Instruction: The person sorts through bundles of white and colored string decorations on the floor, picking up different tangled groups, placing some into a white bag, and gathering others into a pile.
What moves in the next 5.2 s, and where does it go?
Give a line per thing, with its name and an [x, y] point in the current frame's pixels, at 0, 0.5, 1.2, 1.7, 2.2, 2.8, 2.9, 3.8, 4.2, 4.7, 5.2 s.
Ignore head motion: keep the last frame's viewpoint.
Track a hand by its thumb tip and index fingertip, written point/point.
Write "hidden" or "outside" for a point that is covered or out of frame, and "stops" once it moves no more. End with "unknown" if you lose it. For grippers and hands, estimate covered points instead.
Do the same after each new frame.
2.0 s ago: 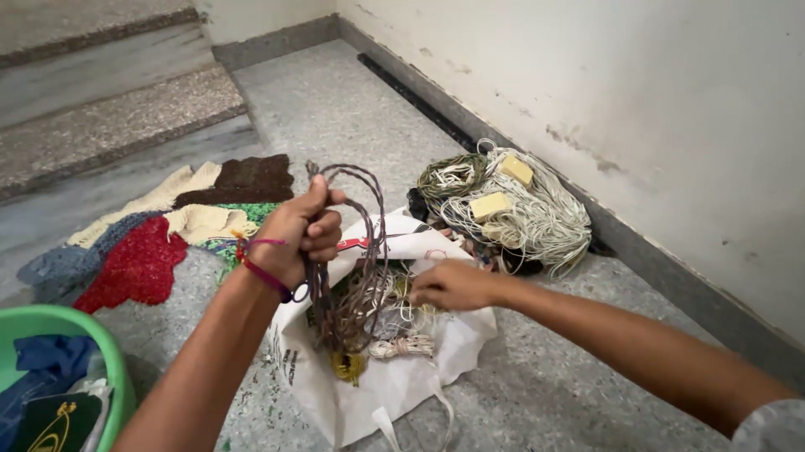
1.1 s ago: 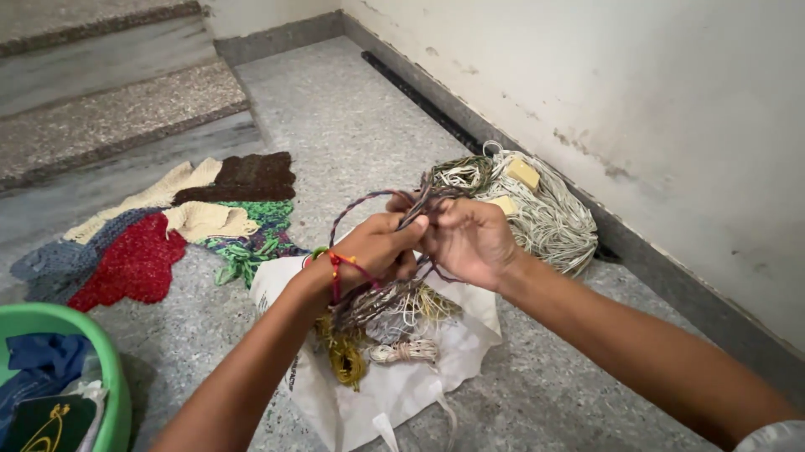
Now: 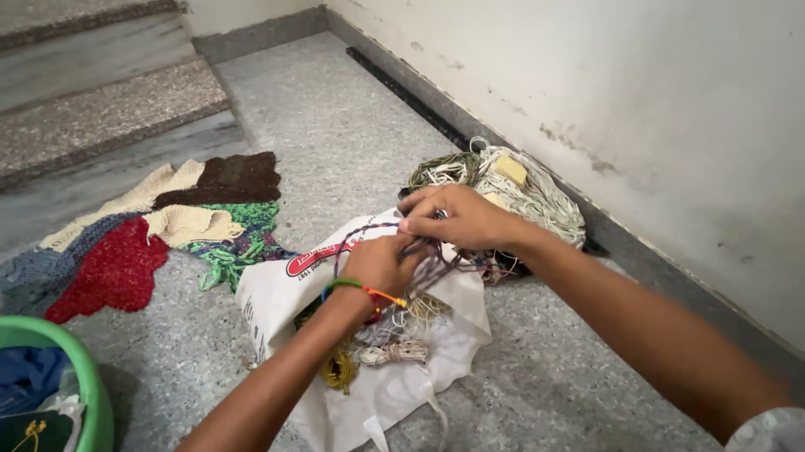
purple twisted wire coil: [405, 257] [423, 271] [425, 269] [440, 268] [445, 269] [447, 271] [446, 267] [452, 283] [443, 279] [400, 277] [384, 312]
left hand: [430, 253]/[420, 250] [442, 284]/[450, 270] [433, 252]/[422, 267] [452, 261]/[436, 269] [446, 269]/[431, 275] [455, 296]/[437, 280] [450, 291]/[431, 280] [455, 268]/[446, 270] [447, 258]/[445, 268] [400, 316]/[399, 305] [348, 314]/[345, 313]
right hand: [412, 226]/[405, 227] [488, 122]/[493, 151] [419, 261]/[410, 256] [451, 263]/[456, 278] [472, 184]/[477, 198] [448, 205]/[431, 196] [467, 183]/[455, 172] [432, 265]/[422, 262] [461, 246]/[430, 219] [411, 253]/[397, 255] [376, 273]/[373, 291]

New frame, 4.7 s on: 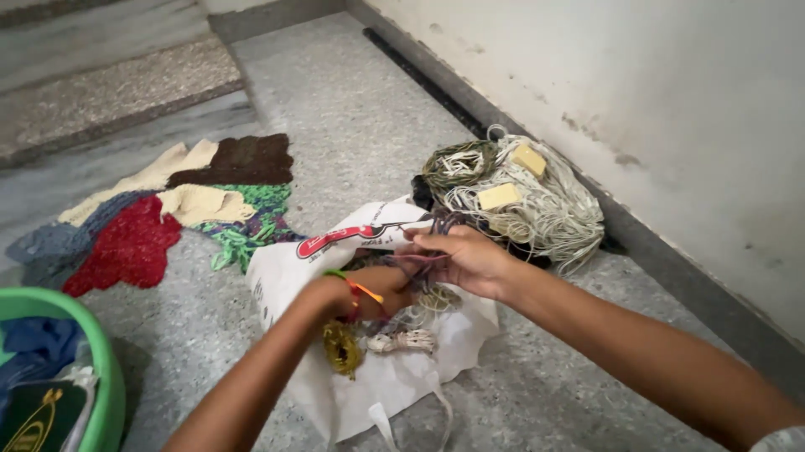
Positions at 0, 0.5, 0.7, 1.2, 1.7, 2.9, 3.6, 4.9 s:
purple twisted wire coil: [413, 261] [399, 300] [397, 306] [378, 307] [374, 304] [375, 327] stops
white printed tote bag: [374, 320] [374, 320] [379, 310] [375, 306] [373, 304] [368, 285] [373, 279] [373, 279]
olive green wire coil: [459, 164] [459, 164] [459, 164] [459, 164] [459, 164] [459, 164] [466, 151] [381, 281]
left hand: [409, 300]/[409, 289] [357, 296]/[354, 295] [354, 335]/[332, 327] [319, 307]/[302, 267] [350, 283]/[336, 248] [424, 240]/[412, 253] [441, 169]/[437, 174] [352, 269]/[336, 271]
right hand: [422, 236]/[408, 238] [386, 256]/[382, 273] [380, 266]/[383, 292] [341, 256]/[346, 276] [383, 235]/[386, 221] [446, 218]/[449, 206] [474, 161]/[476, 158] [414, 271]/[416, 273]

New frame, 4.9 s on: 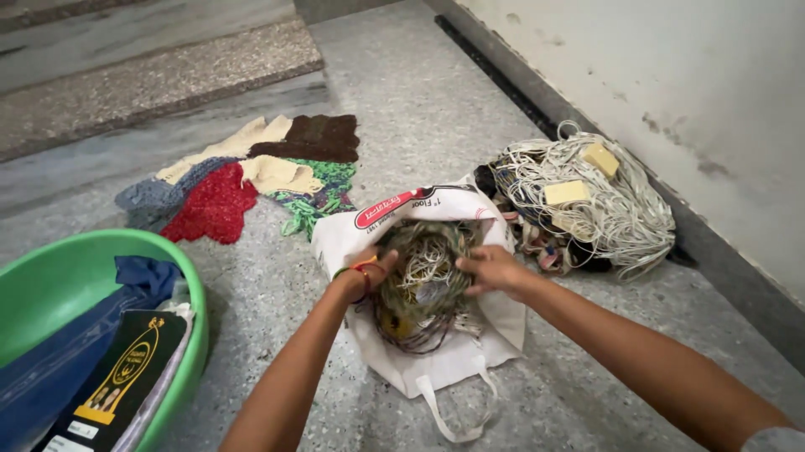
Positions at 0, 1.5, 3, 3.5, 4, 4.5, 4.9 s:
olive green wire coil: [425, 267] [442, 242] stops
large white string-light bundle with yellow box: [619, 198] [619, 198] [605, 195] [599, 197] [616, 184] [629, 166] [605, 171]
left hand: [398, 253]/[382, 254] [512, 203]/[510, 200] [575, 208]/[577, 197] [579, 210]/[581, 199] [618, 209]/[607, 186] [635, 176]/[624, 184] [606, 173]/[589, 182]
right hand: [458, 261]/[459, 264] [550, 208]/[557, 179] [644, 212]/[669, 205] [643, 219]/[637, 237] [656, 197]/[682, 192] [621, 207]/[635, 179] [629, 212]/[618, 198]

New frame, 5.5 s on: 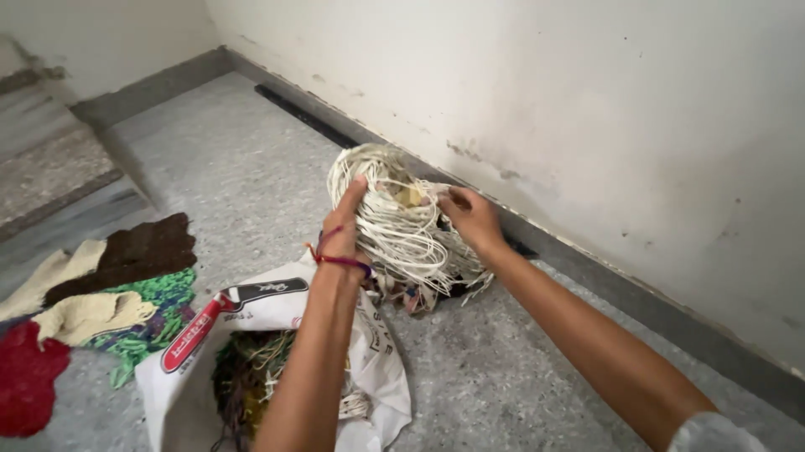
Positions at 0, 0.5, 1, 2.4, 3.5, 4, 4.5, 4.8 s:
white printed tote bag: [274, 367] [274, 367] [274, 367] [290, 375] [280, 370] [273, 389] [262, 369] [262, 369]
large white string-light bundle with yellow box: [390, 216] [331, 242] [248, 305] [300, 332] [293, 347] [294, 372] [280, 371] [280, 371]
left hand: [359, 179]/[377, 182] [294, 190]/[313, 196] [177, 271]/[205, 271] [265, 327]/[260, 336] [258, 328]/[227, 302] [298, 339]/[280, 315] [394, 255]/[402, 260] [418, 237]/[430, 240]
right hand: [441, 197]/[448, 190] [403, 204]/[389, 216] [334, 235]/[307, 253] [349, 281]/[348, 273] [291, 325]/[316, 301] [312, 337]/[320, 315] [448, 236]/[443, 225] [464, 273]/[465, 243]

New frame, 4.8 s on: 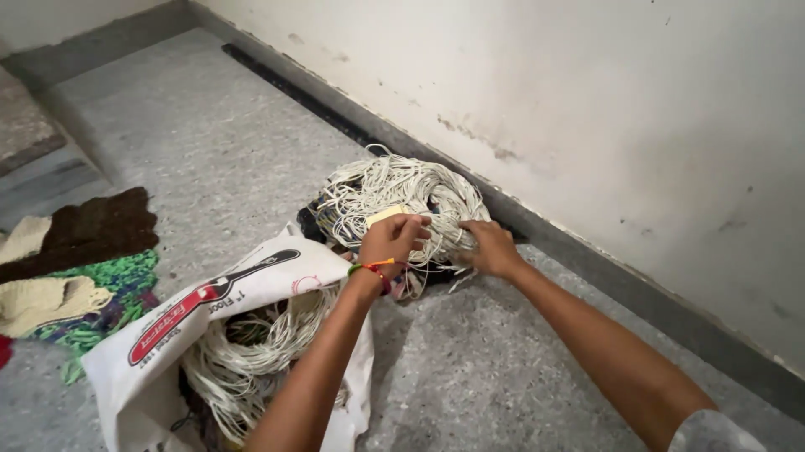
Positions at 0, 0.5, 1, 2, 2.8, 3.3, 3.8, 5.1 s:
white printed tote bag: [233, 352] [233, 352] [233, 352] [233, 352] [233, 352] [287, 370] [264, 375] [247, 384]
white string-light coil with yellow box: [418, 207] [441, 210] [464, 166] [384, 207] [277, 338] [291, 367] [279, 332] [292, 342]
left hand: [417, 219]/[428, 222] [390, 199]/[394, 193] [379, 184]/[368, 170] [335, 276]/[257, 218] [233, 368]/[232, 364] [212, 352]/[220, 350] [192, 342]/[186, 342] [288, 345]/[305, 309]
right hand: [460, 258]/[462, 226] [464, 202]/[472, 186] [489, 113]/[495, 115] [400, 109]/[402, 136] [120, 335]/[169, 340] [246, 355]/[252, 354] [247, 278]/[257, 267] [307, 302]/[302, 277]

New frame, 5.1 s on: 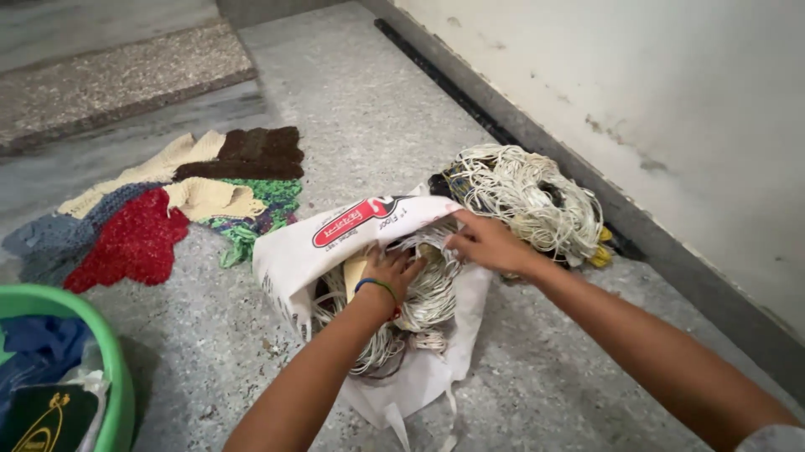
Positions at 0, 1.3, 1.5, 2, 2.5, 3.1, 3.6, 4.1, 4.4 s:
white string-light coil with yellow box: [531, 198] [539, 195] [549, 177] [590, 140] [549, 178] [507, 202] [473, 198] [487, 213] [491, 229]
left hand: [406, 281]/[426, 254] [526, 190]/[529, 196] [521, 180]/[518, 178] [518, 179]/[488, 156] [530, 197]/[457, 95] [496, 215]/[456, 156] [437, 218]/[373, 134] [459, 214]/[390, 78] [471, 236]/[448, 163]
right hand: [450, 242]/[444, 221] [582, 215]/[585, 202] [600, 178]/[602, 172] [656, 119]/[650, 116] [606, 136]/[595, 131] [545, 140]/[536, 144] [515, 133]/[509, 144] [506, 148]/[504, 155] [484, 190]/[467, 189]

